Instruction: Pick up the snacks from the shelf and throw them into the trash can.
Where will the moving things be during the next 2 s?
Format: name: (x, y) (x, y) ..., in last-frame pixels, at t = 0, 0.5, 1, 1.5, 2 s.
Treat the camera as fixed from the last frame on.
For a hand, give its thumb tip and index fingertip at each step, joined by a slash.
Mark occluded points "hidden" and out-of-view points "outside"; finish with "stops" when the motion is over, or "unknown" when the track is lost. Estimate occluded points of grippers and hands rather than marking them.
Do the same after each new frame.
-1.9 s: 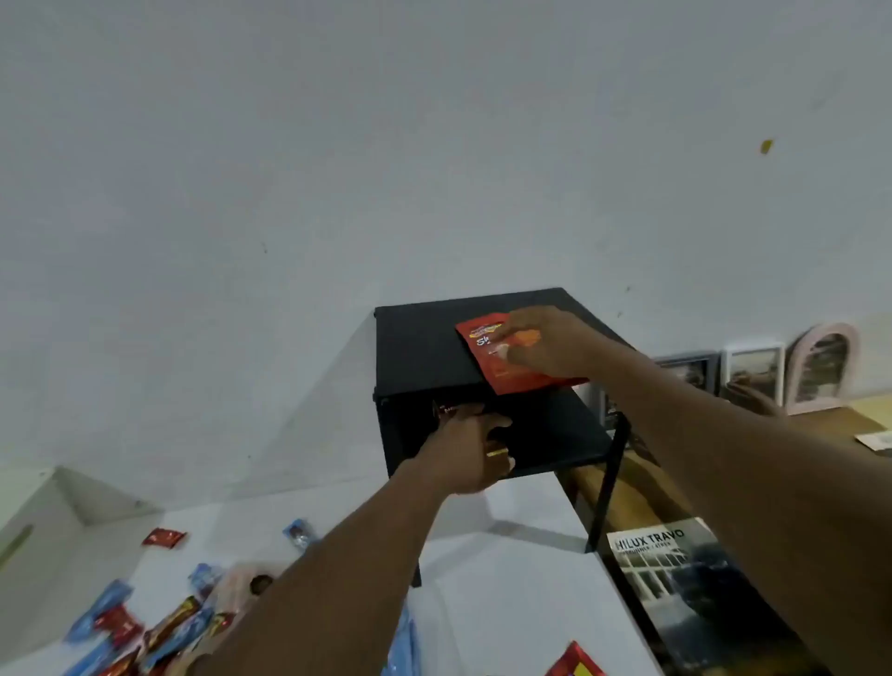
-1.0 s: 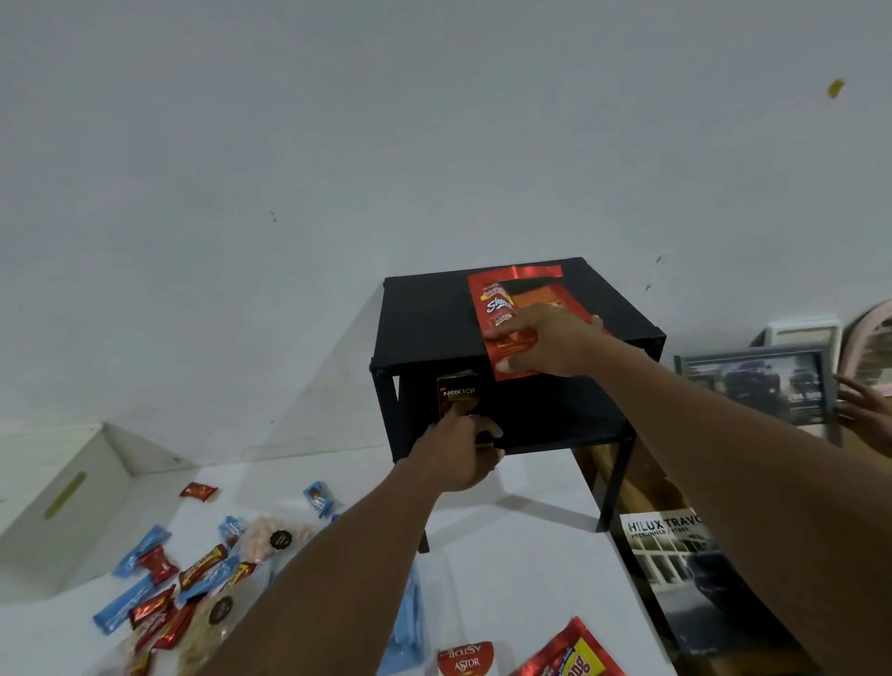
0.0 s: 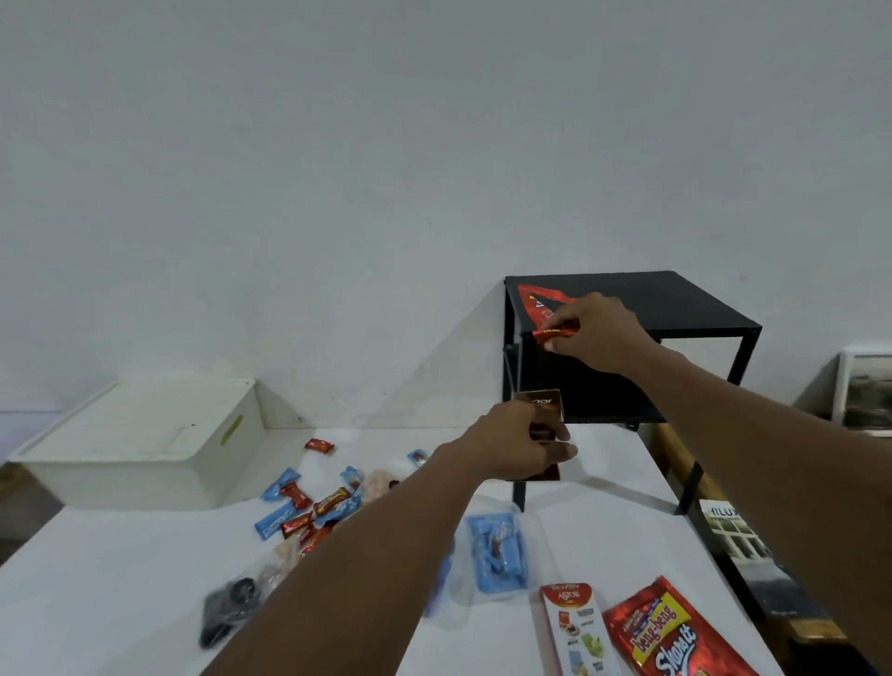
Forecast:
red-orange Share-it snack pouch: (549, 312) outside outside outside outside
small brown snack box: (539, 433) outside outside outside hidden
left hand: (575, 445)/(567, 440) (13, 598)/(23, 585) outside outside outside
right hand: (544, 344)/(542, 330) (27, 464)/(35, 436) outside outside outside

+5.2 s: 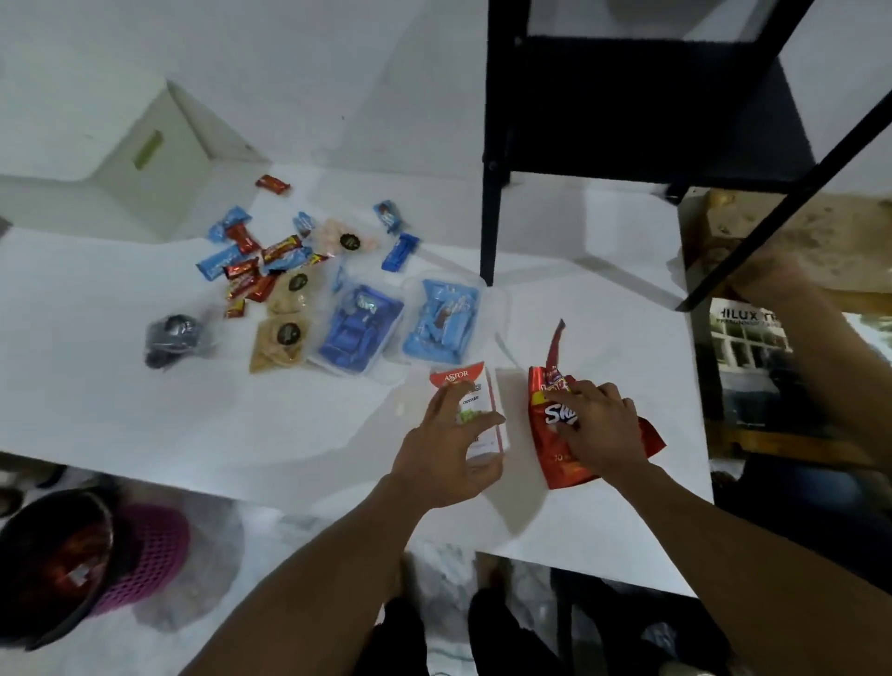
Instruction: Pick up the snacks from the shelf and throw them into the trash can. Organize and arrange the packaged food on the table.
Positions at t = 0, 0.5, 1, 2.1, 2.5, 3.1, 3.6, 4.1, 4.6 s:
white and red Astor box: (470, 411) (198, 392) outside (72, 579) (116, 569) (116, 569) hidden hidden hidden
red Beng-Beng pouch with yellow label: (581, 426) (387, 338) outside (137, 531) (139, 540) (139, 540) hidden hidden hidden
left hand: (504, 457)/(500, 416) (203, 448)/(196, 398) outside outside outside outside (39, 349)/(62, 316) (189, 334)/(208, 312) (258, 299)/(280, 285)
right hand: (554, 429)/(548, 397) (312, 362)/(302, 325) outside (21, 548)/(27, 539) outside outside (110, 326)/(116, 318) (294, 333)/(313, 343) (323, 340)/(328, 344)

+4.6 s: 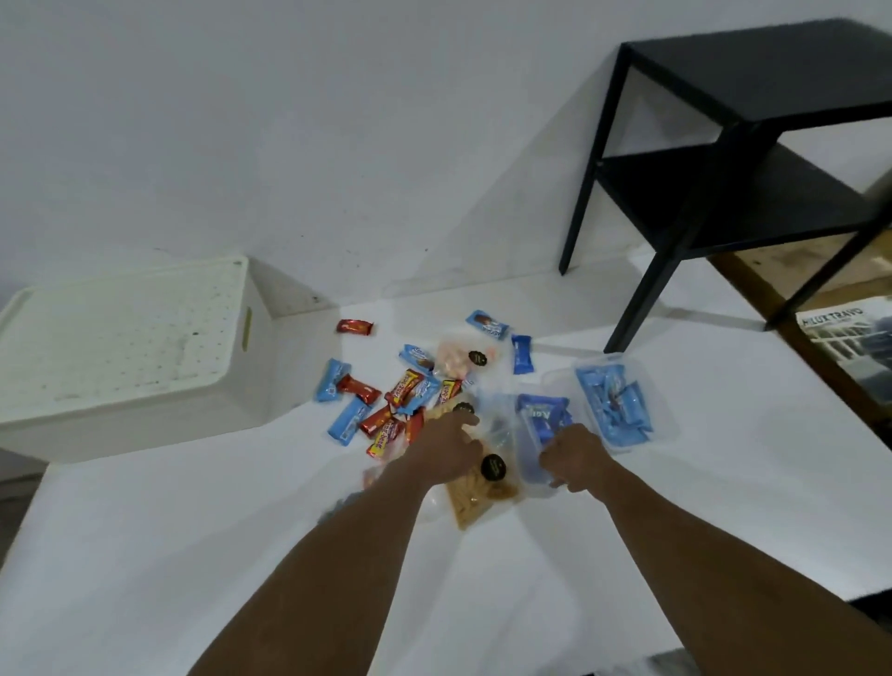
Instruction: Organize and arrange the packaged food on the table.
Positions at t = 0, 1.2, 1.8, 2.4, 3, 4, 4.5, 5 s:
clear bag of golden-brown snack sticks: (481, 482) (471, 368) (456, 357) (439, 346) (438, 351) (448, 338) (427, 336) (424, 341)
left hand: (477, 443)/(477, 421) (440, 315)/(437, 321) (433, 299)/(429, 311) (400, 288)/(398, 290) (414, 281)/(414, 291) (409, 277)/(410, 288) (406, 275)/(405, 281) (411, 280)/(410, 289)
right hand: (549, 461)/(550, 463) (507, 318)/(505, 322) (464, 296)/(467, 304) (467, 275)/(469, 287) (440, 273)/(443, 286) (430, 271)/(433, 274) (443, 272)/(444, 278) (447, 273)/(449, 284)

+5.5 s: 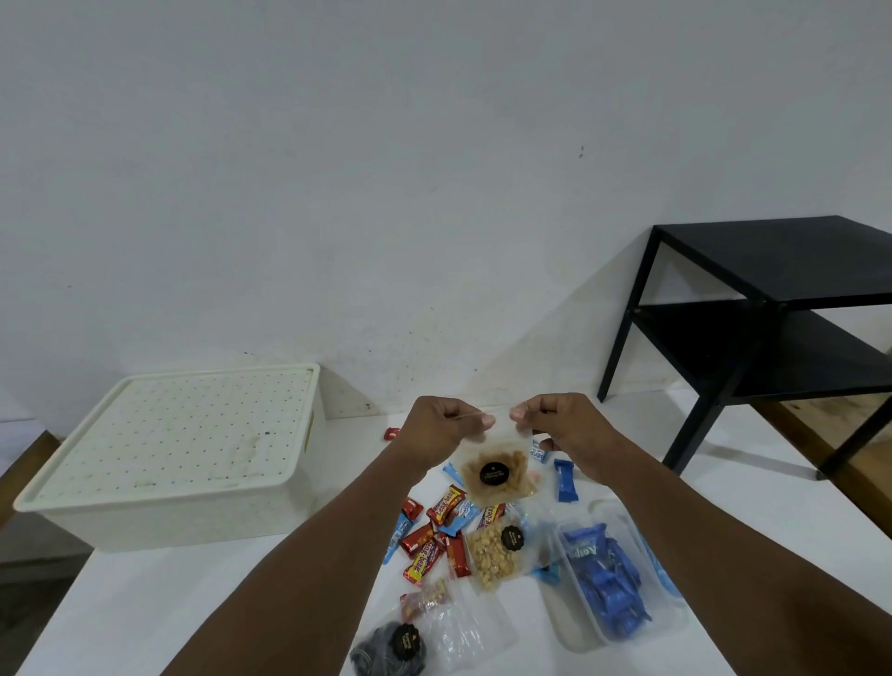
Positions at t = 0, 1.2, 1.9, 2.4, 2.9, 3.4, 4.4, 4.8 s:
clear bag of golden-brown snack sticks: (495, 467) (499, 460) (500, 453) (521, 449) (504, 453) (499, 444) (546, 413) (544, 399)
left hand: (493, 418)/(487, 424) (491, 421)/(493, 433) (499, 428)/(498, 437) (475, 415)/(483, 428) (478, 419)/(488, 411) (482, 398)/(468, 377) (532, 391)/(519, 392) (534, 380)/(524, 383)
right hand: (512, 413)/(511, 419) (513, 388)/(508, 392) (522, 397)/(516, 382) (535, 389)/(537, 380) (525, 378)/(528, 382) (523, 395)/(521, 401) (565, 393)/(560, 387) (560, 384)/(555, 375)

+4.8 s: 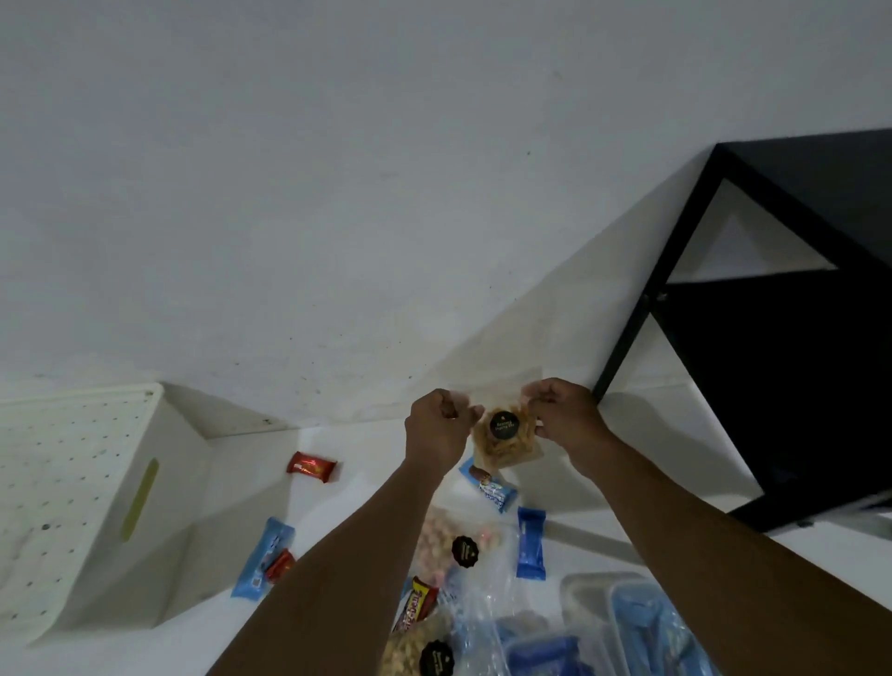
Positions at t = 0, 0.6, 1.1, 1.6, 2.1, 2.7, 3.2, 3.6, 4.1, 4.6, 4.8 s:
clear bag of pale nuts: (422, 652) (422, 652) (422, 652) (426, 671) outside (395, 660) (362, 610) (344, 590) (349, 590) (340, 615) (343, 596)
left hand: (485, 411)/(470, 412) (475, 417)/(446, 391) (399, 623)/(388, 583) outside outside/(403, 622) (359, 649)/(352, 634) (276, 593)/(286, 590) (253, 587)/(265, 581) (231, 598)/(206, 632) (234, 615)/(250, 607) (232, 606)/(252, 592)
right hand: (529, 407)/(522, 395) (534, 398)/(551, 382) (437, 592)/(433, 595) outside/(477, 656) outside/(449, 653) outside/(418, 620) (367, 619)/(389, 651) (320, 599)/(339, 590) (325, 575)/(341, 568) (269, 619)/(281, 610) (313, 585)/(327, 579)

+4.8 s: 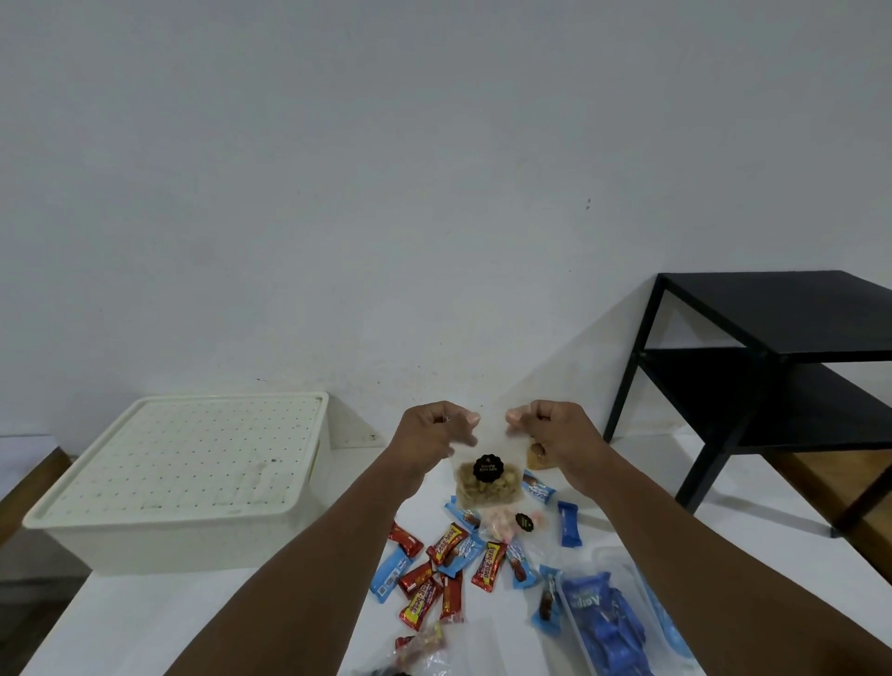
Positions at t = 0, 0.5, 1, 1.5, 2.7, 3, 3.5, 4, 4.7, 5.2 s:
clear bag of pale nuts: (488, 470) (490, 479) (494, 493) (503, 482) (496, 483) (506, 476) (517, 472) (502, 462) (501, 433) (501, 433)
left hand: (477, 418)/(474, 426) (485, 426)/(482, 434) (497, 437)/(490, 446) (493, 442)/(484, 457) (488, 435)/(487, 448) (489, 454)/(500, 455) (486, 451)/(494, 443) (473, 462)/(487, 439) (486, 426)/(490, 415) (488, 437)/(483, 422)
right hand: (508, 413)/(507, 420) (514, 412)/(506, 427) (505, 426)/(499, 438) (526, 413)/(517, 423) (506, 428)/(501, 415) (518, 429)/(516, 415) (527, 427)/(527, 418) (525, 418)/(527, 415) (517, 430)/(512, 419) (517, 433)/(516, 428)

